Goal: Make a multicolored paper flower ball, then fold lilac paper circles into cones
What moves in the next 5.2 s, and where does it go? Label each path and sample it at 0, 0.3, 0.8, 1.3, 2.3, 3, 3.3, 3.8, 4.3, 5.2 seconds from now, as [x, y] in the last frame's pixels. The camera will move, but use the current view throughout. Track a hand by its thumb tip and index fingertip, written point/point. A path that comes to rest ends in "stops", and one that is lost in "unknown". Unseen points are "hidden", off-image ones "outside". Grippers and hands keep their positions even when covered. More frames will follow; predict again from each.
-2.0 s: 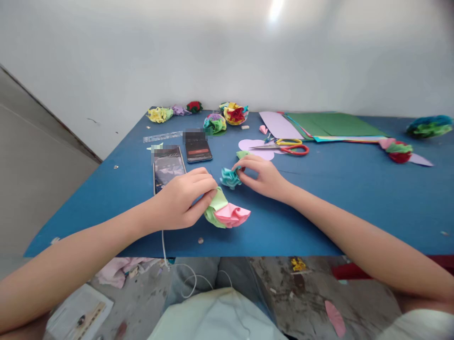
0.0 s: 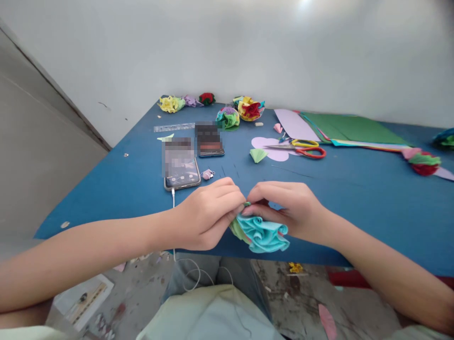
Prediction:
turquoise folded paper flower segment: [264, 233] [256, 230] [256, 238] [248, 230] [243, 235] [244, 210] [248, 214] [229, 207] [232, 196] [244, 217]
pink and green paper flower cluster: [239, 229] [241, 224] [236, 236] [229, 227] [223, 226] [238, 189] [235, 186] [225, 195] [226, 190] [234, 190]
left hand: [239, 211]/[239, 221] [233, 214]/[228, 222] [237, 213]/[226, 224] [241, 203]/[223, 215] [236, 205]/[222, 217] [233, 200]/[231, 205] [228, 201]/[233, 204] [233, 227]/[251, 201] [229, 223]/[256, 168] [246, 207]/[254, 172]
right hand: [250, 213]/[253, 211] [249, 208]/[253, 211] [256, 218]/[248, 222] [259, 216]/[255, 225] [244, 210]/[250, 220] [250, 202]/[248, 206] [245, 199]/[241, 199] [248, 218]/[237, 209] [242, 222]/[235, 212] [253, 210]/[247, 205]

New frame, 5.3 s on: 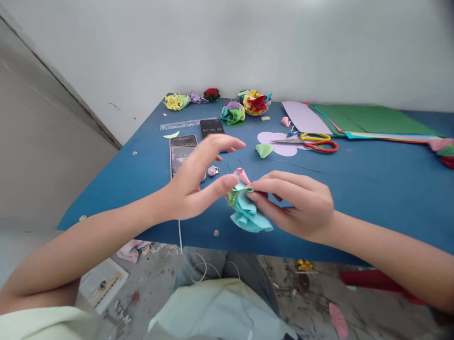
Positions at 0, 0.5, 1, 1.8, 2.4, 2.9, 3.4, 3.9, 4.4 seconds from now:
turquoise folded paper flower segment: [248, 213] [250, 202] [259, 187] [264, 158] [259, 168] [251, 172] [252, 175] [253, 177] [251, 183]
pink and green paper flower cluster: [237, 190] [241, 179] [241, 172] [240, 169] [247, 192] [249, 201] [250, 202] [245, 194] [239, 193]
left hand: [237, 179]/[248, 151] [240, 167]/[247, 155] [242, 165]/[243, 152] [238, 159]/[240, 151] [244, 195]/[248, 185] [239, 197]/[242, 195] [236, 197]/[239, 196] [239, 214]/[257, 219] [251, 218]/[253, 230]
right hand: [256, 197]/[252, 193] [259, 184]/[257, 178] [271, 180]/[261, 158] [255, 184]/[253, 171] [248, 198]/[249, 188] [251, 202]/[251, 192] [254, 198]/[266, 198] [258, 187]/[278, 167] [255, 201]/[261, 188]

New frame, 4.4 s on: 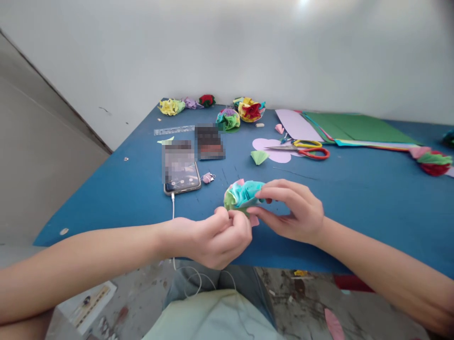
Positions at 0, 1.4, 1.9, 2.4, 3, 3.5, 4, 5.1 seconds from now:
turquoise folded paper flower segment: [247, 193] [238, 185] [235, 189] [241, 197] hidden hidden [236, 188] [236, 184]
pink and green paper flower cluster: [236, 203] [246, 210] [244, 211] [244, 212] [243, 217] [241, 215] [246, 221] [247, 216]
left hand: [248, 229]/[249, 242] [234, 204]/[239, 199] [235, 205]/[235, 205] [238, 204]/[231, 208] [235, 206]/[224, 213] [237, 211]/[228, 213] [235, 211]/[224, 211] [236, 208]/[238, 200]
right hand: [251, 211]/[258, 198] [249, 204]/[244, 199] [251, 206]/[242, 199] [249, 207]/[240, 197] [247, 214]/[242, 211] [243, 213]/[249, 217] [244, 214]/[252, 216] [243, 207]/[248, 207]

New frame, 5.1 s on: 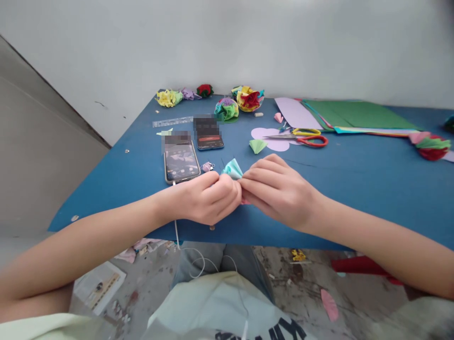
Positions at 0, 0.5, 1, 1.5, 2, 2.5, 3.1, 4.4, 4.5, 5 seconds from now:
turquoise folded paper flower segment: [233, 170] [238, 165] [237, 168] [237, 164] [236, 164] [240, 161] [239, 167] [244, 160] [243, 161] [242, 164]
pink and green paper flower cluster: [244, 199] [241, 188] [242, 194] [239, 189] [238, 190] [240, 185] [234, 187] [228, 165] [227, 164] [221, 162]
left hand: [234, 193]/[235, 185] [233, 174]/[226, 147] [233, 190]/[234, 190] [233, 186]/[235, 180] [234, 181]/[233, 191] [233, 169]/[223, 158] [246, 188]/[248, 162] [235, 170]/[236, 148] [236, 172]/[235, 149] [236, 181]/[232, 139]
right hand: [240, 190]/[246, 191] [247, 182]/[249, 179] [245, 184]/[246, 183] [244, 183]/[244, 179] [241, 187]/[239, 178] [247, 186]/[244, 181] [242, 194]/[246, 185] [243, 182]/[238, 178] [242, 183]/[238, 179] [243, 185]/[240, 181]

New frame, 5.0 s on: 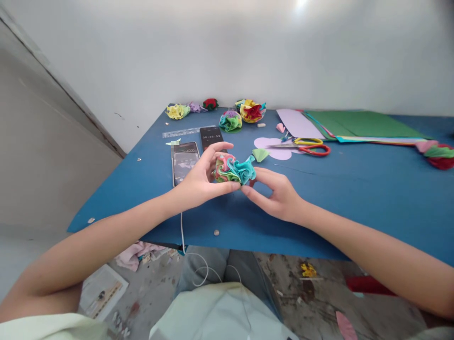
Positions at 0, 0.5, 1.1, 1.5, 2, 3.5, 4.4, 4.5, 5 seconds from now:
turquoise folded paper flower segment: [245, 171] [252, 185] [249, 205] [240, 209] [240, 212] [248, 216] [250, 214] stops
pink and green paper flower cluster: [226, 169] [232, 174] [234, 190] [241, 187] [251, 210] [237, 213] stops
left hand: [239, 187]/[235, 148] [237, 194]/[247, 153] [240, 208]/[255, 163] [250, 196]/[256, 176] [239, 197]/[241, 201] [237, 198]/[239, 205] [239, 196]/[234, 205] [240, 197]/[235, 206] [239, 200]/[239, 201]
right hand: [246, 191]/[243, 187] [262, 168]/[254, 162] [252, 194]/[247, 188] [252, 198]/[249, 195] [251, 202]/[246, 201] [247, 200]/[246, 198] [250, 199]/[241, 195] stops

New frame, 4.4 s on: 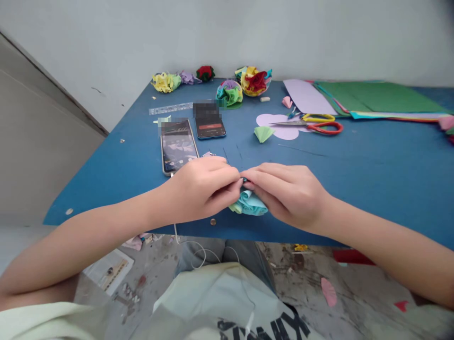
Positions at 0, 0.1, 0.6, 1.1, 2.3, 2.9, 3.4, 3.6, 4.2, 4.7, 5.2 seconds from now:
turquoise folded paper flower segment: [251, 203] [252, 201] [251, 200] [254, 201] [251, 212] [243, 211] [246, 189] [245, 161] [247, 153] [246, 150] [242, 150]
pink and green paper flower cluster: [236, 206] [238, 206] [237, 203] [238, 207] [233, 215] [229, 210] [256, 167] [265, 152] [266, 149] [268, 147] [264, 150]
left hand: [238, 183]/[232, 193] [239, 184]/[233, 195] [238, 187]/[238, 188] [236, 186]/[230, 193] [237, 191]/[233, 199] [232, 191]/[228, 195] [231, 187]/[230, 189] [237, 180]/[230, 187] [235, 175]/[236, 173] [241, 178]/[235, 183] [235, 181]/[230, 181]
right hand: [251, 186]/[240, 181] [252, 185]/[241, 180] [253, 184]/[243, 181] [256, 188]/[245, 183] [252, 190]/[250, 196] [252, 191]/[246, 195] [252, 187]/[247, 188] [253, 184]/[244, 179] [255, 177]/[248, 173] [251, 183]/[247, 174] [246, 181]/[243, 177]

